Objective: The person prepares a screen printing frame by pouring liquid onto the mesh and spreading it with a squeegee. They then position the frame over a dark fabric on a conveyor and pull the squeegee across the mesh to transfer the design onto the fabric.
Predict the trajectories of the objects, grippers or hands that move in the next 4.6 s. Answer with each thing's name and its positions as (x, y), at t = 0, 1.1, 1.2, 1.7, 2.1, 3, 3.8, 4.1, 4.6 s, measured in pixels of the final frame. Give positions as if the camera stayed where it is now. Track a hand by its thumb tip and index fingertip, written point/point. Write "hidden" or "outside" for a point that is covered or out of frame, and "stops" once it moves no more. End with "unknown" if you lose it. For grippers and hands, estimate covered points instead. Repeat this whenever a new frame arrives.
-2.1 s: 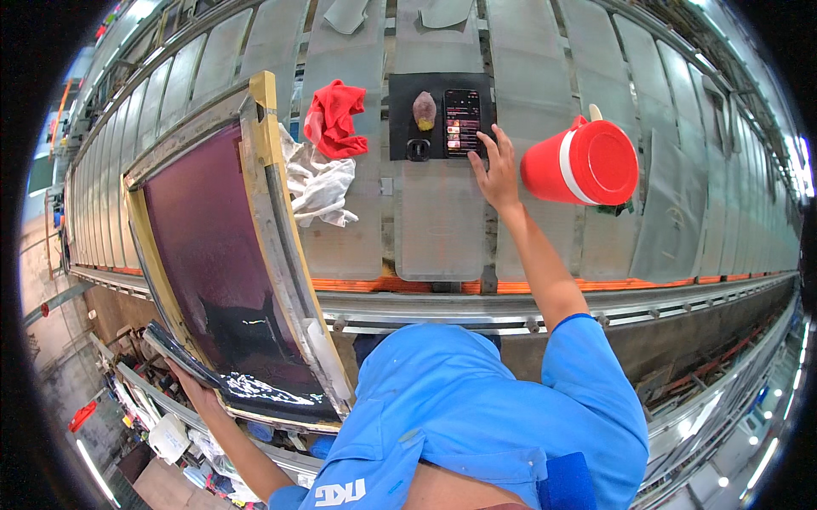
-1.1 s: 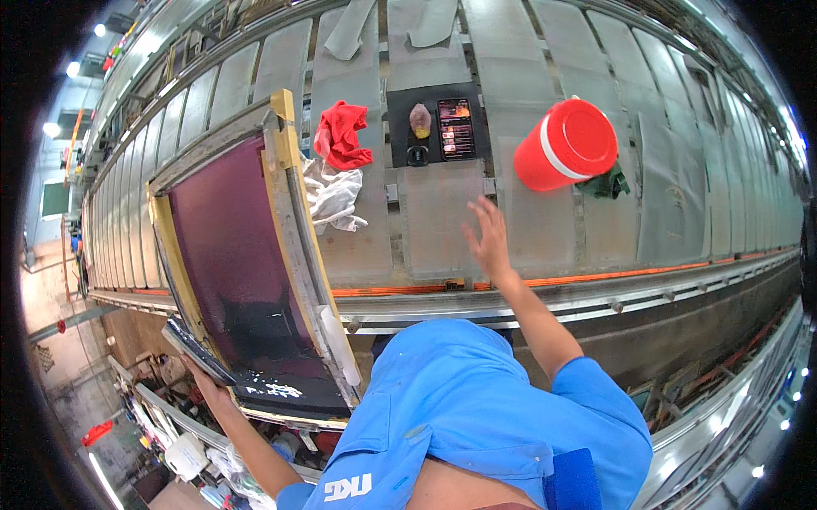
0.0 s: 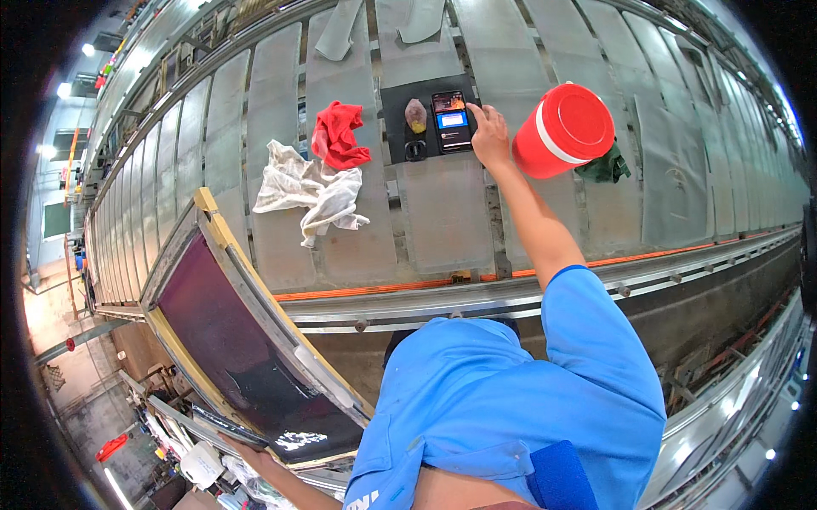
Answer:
screen printing frame with purple mesh: (243, 351) (236, 333) (238, 334) (237, 323) (237, 321) (353, 308) (719, 371) (755, 362) (767, 315)
wooden squeegee: (230, 428) (219, 409) (219, 409) (216, 401) (216, 399) (182, 291) (742, 277) (775, 281) (794, 280)
left hand: (220, 435)/(227, 424) (203, 419)/(211, 407) (204, 419)/(212, 407) (199, 411)/(208, 399) (202, 409)/(211, 394) (161, 306)/(187, 264) (762, 277)/(733, 261) (788, 282)/(776, 268) (801, 285)/(792, 272)
right hand: (483, 126)/(472, 104) (491, 160)/(473, 141) (491, 160)/(473, 142) (469, 115)/(454, 97) (484, 141)/(477, 115) (416, 481)/(412, 429) (674, 444)/(673, 420) (718, 426)/(718, 407) (727, 400)/(724, 391)

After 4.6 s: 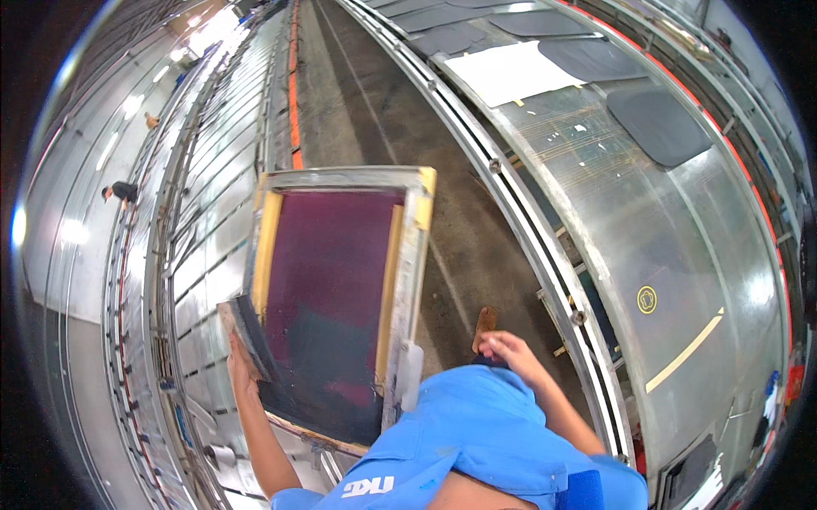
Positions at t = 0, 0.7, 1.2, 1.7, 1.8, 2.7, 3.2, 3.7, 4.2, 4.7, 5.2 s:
screen printing frame with purple mesh: (329, 303) (275, 153) (322, 74) (426, 14) (438, 13) (446, 29) stops
wooden squeegee: (243, 338) (219, 214) (265, 88) outside (398, 1) (424, 34) (432, 48) (415, 48) (429, 61) (466, 39) (427, 48)
left hand: (229, 334)/(243, 329) (207, 206)/(216, 215) (259, 80)/(265, 88) outside outside/(402, 3) (422, 26)/(423, 38) (424, 47)/(432, 45) (407, 44)/(417, 44) (420, 54)/(430, 61) (457, 36)/(465, 36) (419, 45)/(429, 44)
right hand: (490, 341)/(482, 337) (324, 126)/(318, 124) (356, 57)/(350, 55) (437, 17)/(443, 13) (457, 23)/(465, 22) (481, 54)/(484, 58) (480, 56)/(484, 59) (480, 55)/(484, 59) (479, 59)/(486, 62) (466, 44)/(476, 43) (428, 55)/(435, 49)

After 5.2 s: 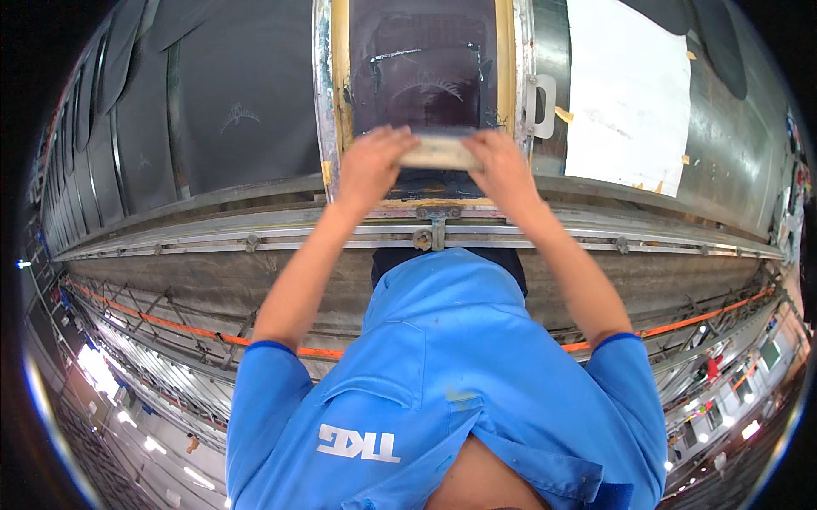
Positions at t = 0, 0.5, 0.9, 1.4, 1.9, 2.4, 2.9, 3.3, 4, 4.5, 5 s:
screen printing frame with purple mesh: (424, 83) (424, 83) (424, 83) (424, 83) (424, 83) (428, 79) (432, 76) (429, 73) (277, 94) (246, 107) (254, 107)
wooden squeegee: (437, 152) (438, 105) (434, 96) (438, 132) (463, 127) (407, 175) (421, 128) (419, 142) (265, 165) (288, 204) (223, 167)
left hand: (391, 159)/(417, 138) (390, 109)/(409, 88) (387, 106)/(407, 81) (392, 136)/(412, 117) (422, 141)/(441, 119) (374, 197)/(384, 172) (431, 163)/(422, 151) (428, 172)/(421, 161) (270, 193)/(260, 180) (266, 212)/(275, 196) (215, 193)/(210, 179)
right hand: (476, 167)/(467, 141) (479, 120)/(468, 91) (477, 108)/(470, 83) (477, 151)/(471, 122) (549, 61)/(560, 55) (543, 67)/(541, 63) (549, 63)/(544, 57) (552, 61)/(547, 53) (396, 39)/(395, 31) (346, 62)/(349, 56) (342, 61)/(347, 57)

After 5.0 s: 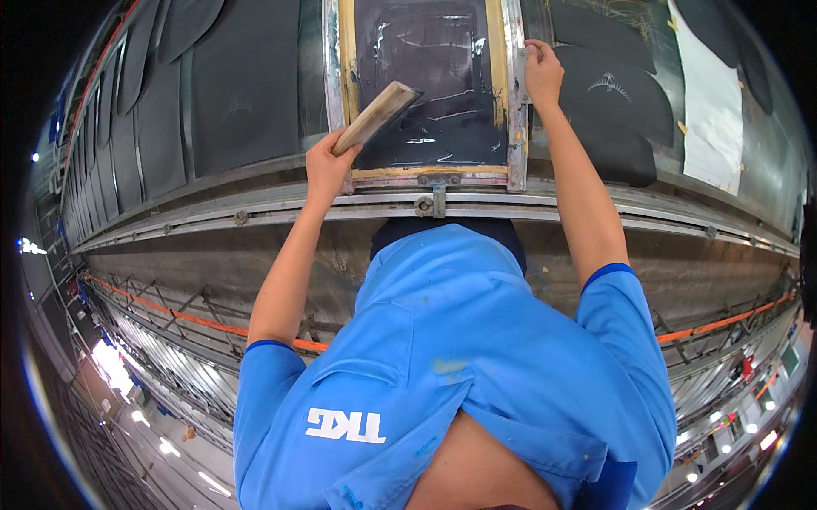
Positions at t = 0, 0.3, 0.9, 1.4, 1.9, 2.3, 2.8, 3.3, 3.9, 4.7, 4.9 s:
screen printing frame with purple mesh: (425, 61) (425, 62) (426, 61) (426, 61) (426, 61) (426, 61) (426, 61) (424, 60) (326, 66) (262, 97) (246, 103)
wooden squeegee: (375, 117) (426, 126) (432, 20) (434, 109) (435, 90) (433, 61) (435, 119) (448, 131) (353, 161) (267, 157) (254, 111)
left hand: (359, 146)/(351, 129) (396, 139)/(401, 125) (397, 29)/(409, 13) (390, 118)/(411, 96) (396, 98)/(407, 79) (390, 72)/(405, 49) (393, 125)/(407, 106) (409, 150)/(426, 125) (325, 182)/(332, 154) (248, 170)/(260, 160) (231, 130)/(242, 115)
right hand: (531, 45)/(528, 43) (534, 51)/(532, 47) (467, 30)/(465, 15) (474, 124)/(465, 97) (477, 105)/(468, 80) (477, 72)/(472, 51) (474, 136)/(468, 109) (529, 48)/(534, 44) (433, 24)/(439, 22) (324, 65)/(333, 62) (283, 66)/(300, 47)

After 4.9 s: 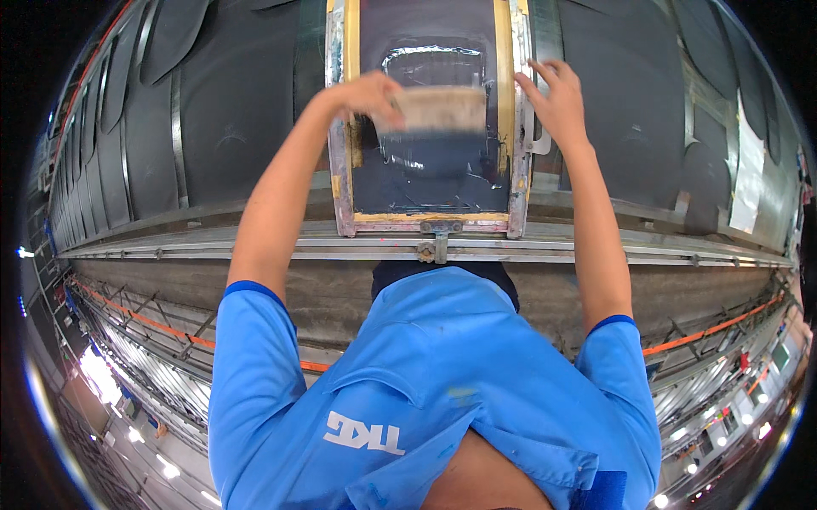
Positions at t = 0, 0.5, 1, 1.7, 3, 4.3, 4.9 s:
screen printing frame with purple mesh: (429, 96) (429, 96) (429, 96) (429, 96) (347, 106) (235, 131) (235, 131)
wooden squeegee: (434, 110) (439, 147) (445, 61) (445, 52) (371, 192) (245, 111) (242, 174)
left hand: (397, 126)/(404, 109) (394, 150)/(417, 132) (405, 64)/(417, 47) (405, 56)/(418, 39) (338, 209)/(351, 183) (222, 125)/(229, 107) (223, 182)/(229, 166)
right hand: (518, 78)/(531, 63) (475, 166)/(472, 140) (481, 72)/(479, 55) (481, 67)/(479, 48) (473, 61)/(477, 59) (246, 106)/(259, 76) (267, 183)/(258, 162)

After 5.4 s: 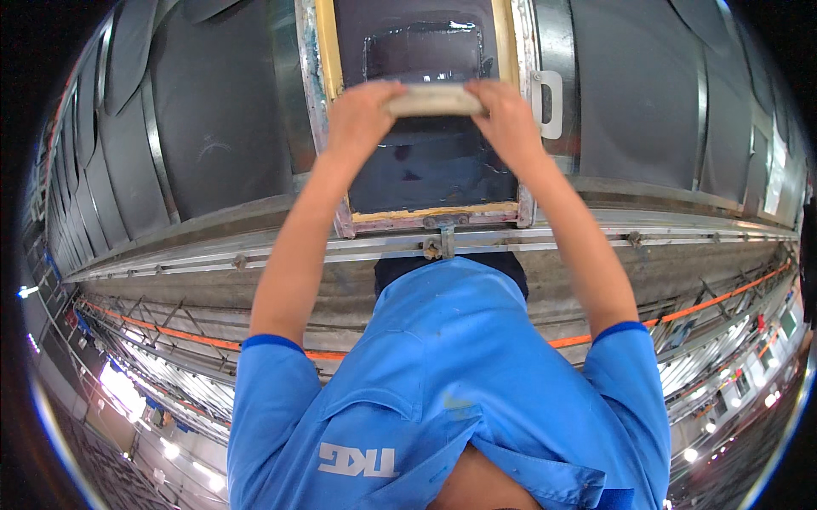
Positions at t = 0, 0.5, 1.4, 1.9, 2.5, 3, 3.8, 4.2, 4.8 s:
screen printing frame with purple mesh: (423, 87) (423, 87) (419, 76) (308, 102) (222, 136) (240, 132) (230, 133) stops
wooden squeegee: (434, 101) (429, 28) (449, 153) (375, 208) (261, 217) (252, 202) (242, 185) (235, 103) (228, 112)
left hand: (386, 108)/(402, 85) (382, 39)/(396, 17) (412, 175)/(425, 151) (340, 228)/(348, 202) (244, 238)/(243, 217) (231, 217)/(234, 198) (225, 194)/(227, 178) (211, 121)/(218, 101) (209, 126)/(213, 107)
right hand: (477, 113)/(469, 86) (476, 38)/(470, 16) (532, 61)/(536, 56) (460, 35)/(461, 29) (307, 83)/(318, 77) (311, 90)/(329, 80) (270, 193)/(256, 171) (258, 103)/(254, 87) (253, 111)/(247, 94)

